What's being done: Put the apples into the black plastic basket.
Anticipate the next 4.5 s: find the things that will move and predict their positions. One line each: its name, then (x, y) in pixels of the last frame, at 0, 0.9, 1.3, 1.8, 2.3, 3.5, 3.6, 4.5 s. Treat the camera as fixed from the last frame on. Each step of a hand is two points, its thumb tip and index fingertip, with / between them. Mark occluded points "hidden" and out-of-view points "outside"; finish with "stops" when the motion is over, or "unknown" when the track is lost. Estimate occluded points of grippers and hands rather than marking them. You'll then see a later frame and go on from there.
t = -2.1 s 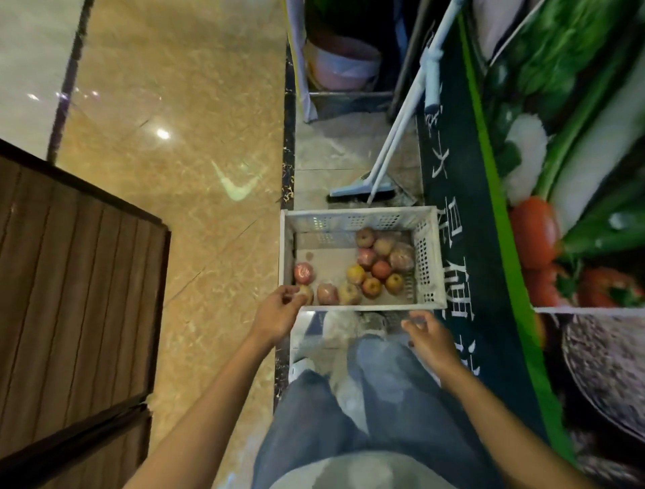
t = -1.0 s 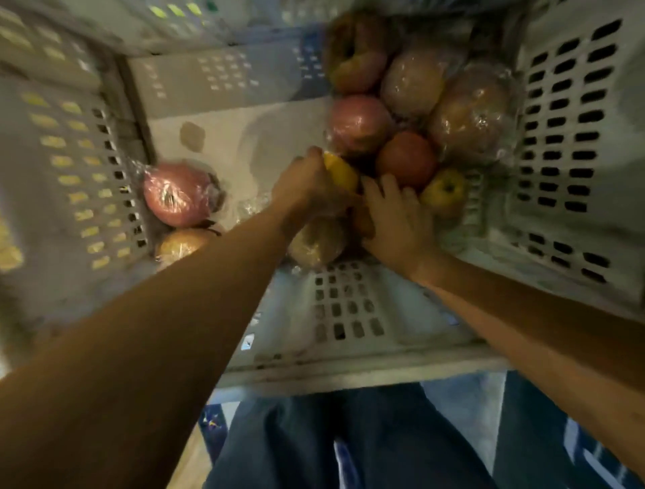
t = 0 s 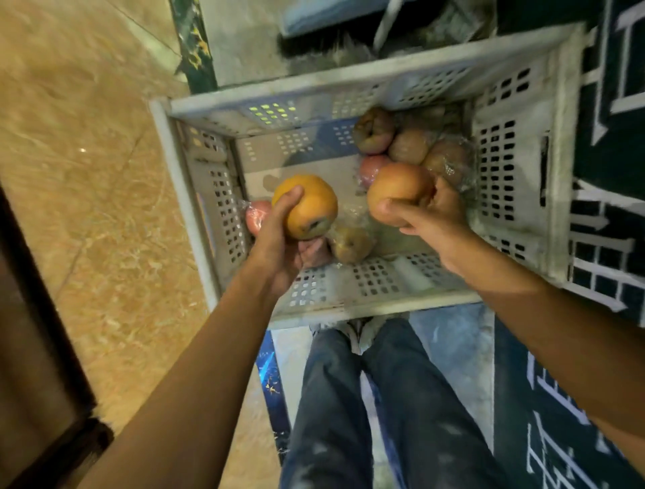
yellow apple: (305, 207) (247, 300) (263, 382) (263, 439) (265, 405) (183, 377) (188, 373) (183, 387)
orange-red apple: (399, 193) (413, 255) (434, 291) (458, 309) (422, 330) (383, 397) (369, 345) (383, 355)
left hand: (301, 190)/(314, 204) (203, 249)/(304, 269) (212, 323)/(353, 326) outside/(315, 292) (332, 426)/(216, 321) (271, 364)/(147, 309) (276, 360)/(150, 309) (270, 359)/(144, 327)
right hand: (378, 203)/(408, 171) (455, 213)/(375, 266) (482, 251)/(385, 293) (515, 274)/(403, 310) (465, 296)/(374, 331) unknown

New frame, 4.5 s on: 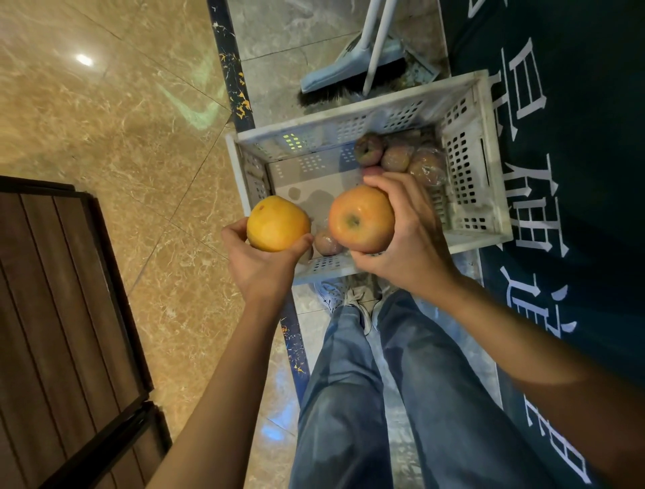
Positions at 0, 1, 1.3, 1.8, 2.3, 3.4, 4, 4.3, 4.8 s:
yellow apple: (278, 225) (256, 265) hidden outside outside outside outside outside outside
orange-red apple: (362, 219) outside outside outside outside outside outside outside outside
left hand: (310, 233)/(253, 218) (339, 303)/(200, 209) unknown
right hand: (354, 244)/(368, 181) outside outside outside outside outside outside outside outside

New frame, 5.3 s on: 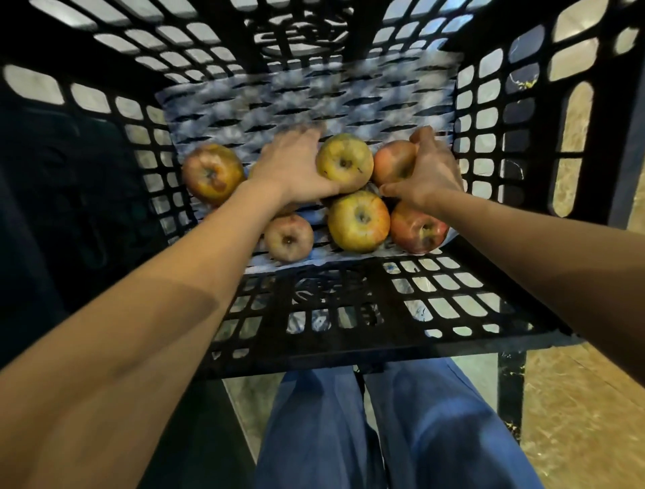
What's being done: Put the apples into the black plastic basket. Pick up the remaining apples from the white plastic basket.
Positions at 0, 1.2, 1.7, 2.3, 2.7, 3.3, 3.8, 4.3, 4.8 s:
left hand: (344, 185)/(321, 122) (296, 208)/(271, 157) unknown
right hand: (380, 186)/(414, 134) (394, 187)/(429, 153) unknown

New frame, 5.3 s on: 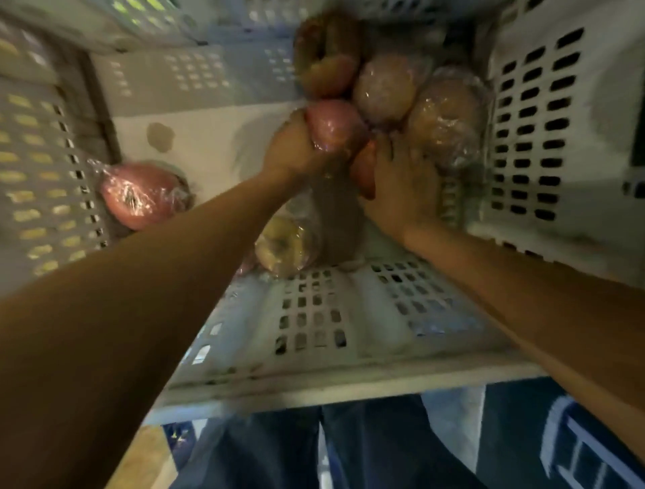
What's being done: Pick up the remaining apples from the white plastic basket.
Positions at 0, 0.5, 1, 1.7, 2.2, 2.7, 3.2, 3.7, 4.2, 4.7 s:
red apple in loose plastic wrap: (334, 127) (328, 125) (208, 154) hidden hidden hidden hidden hidden hidden hidden
red apple with yellow patch: (375, 167) (371, 173) (401, 198) hidden hidden hidden hidden hidden hidden hidden
left hand: (358, 150)/(317, 119) (354, 132)/(305, 112) (217, 170)/(203, 166) unknown
right hand: (357, 191)/(383, 129) (359, 198)/(381, 146) (340, 235)/(437, 141) unknown

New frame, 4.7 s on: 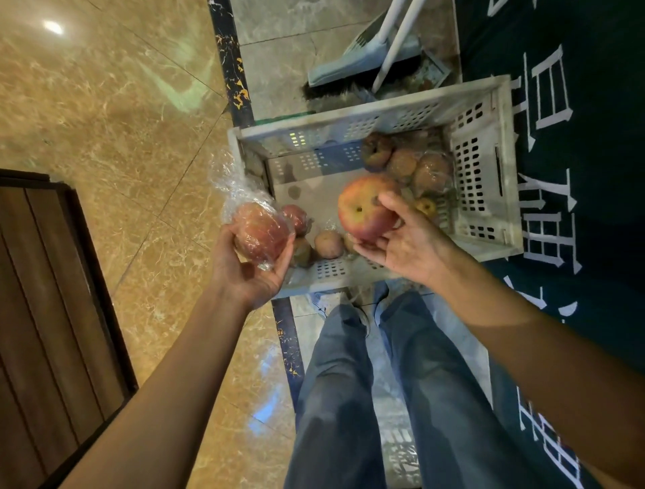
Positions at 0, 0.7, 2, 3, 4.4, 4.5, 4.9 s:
red apple in loose plastic wrap: (261, 232) (332, 189) hidden hidden hidden hidden hidden
red apple with yellow patch: (370, 208) (395, 190) (400, 207) (415, 207) (405, 253) (404, 250) (402, 227)
bruised yellow-pink apple: (376, 151) (376, 151) (377, 150) (355, 209) (324, 258) (329, 258) (329, 252)
left hand: (254, 217)/(281, 231) (343, 179)/(329, 188) (383, 168)/(375, 133) (372, 234)/(333, 196) (358, 296)/(304, 219) (357, 293)/(307, 213) (352, 280)/(301, 201)
right hand: (375, 190)/(364, 202) (387, 185)/(393, 183) (395, 204)/(402, 198) (410, 205)/(418, 193) (403, 245)/(409, 234) (401, 241)/(406, 228) (399, 218)/(406, 207)

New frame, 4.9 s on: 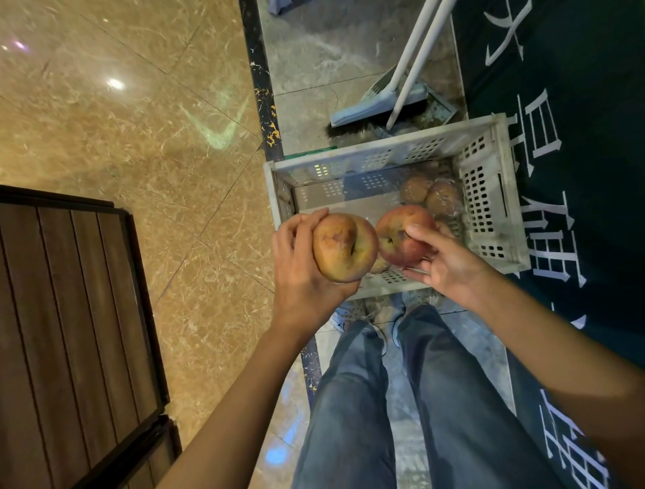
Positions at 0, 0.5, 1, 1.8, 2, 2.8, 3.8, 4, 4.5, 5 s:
red apple with yellow patch: (406, 236) (400, 252) (404, 255) outside outside outside outside outside outside outside
bruised yellow-pink apple: (345, 247) (331, 248) (313, 257) outside outside outside outside outside outside outside
left hand: (364, 272)/(324, 212) (349, 258)/(303, 220) (351, 286)/(291, 225) outside/(289, 461) outside outside outside outside outside outside
right hand: (402, 228)/(410, 221) (396, 245)/(406, 238) (402, 245)/(410, 235) outside outside outside outside outside outside outside

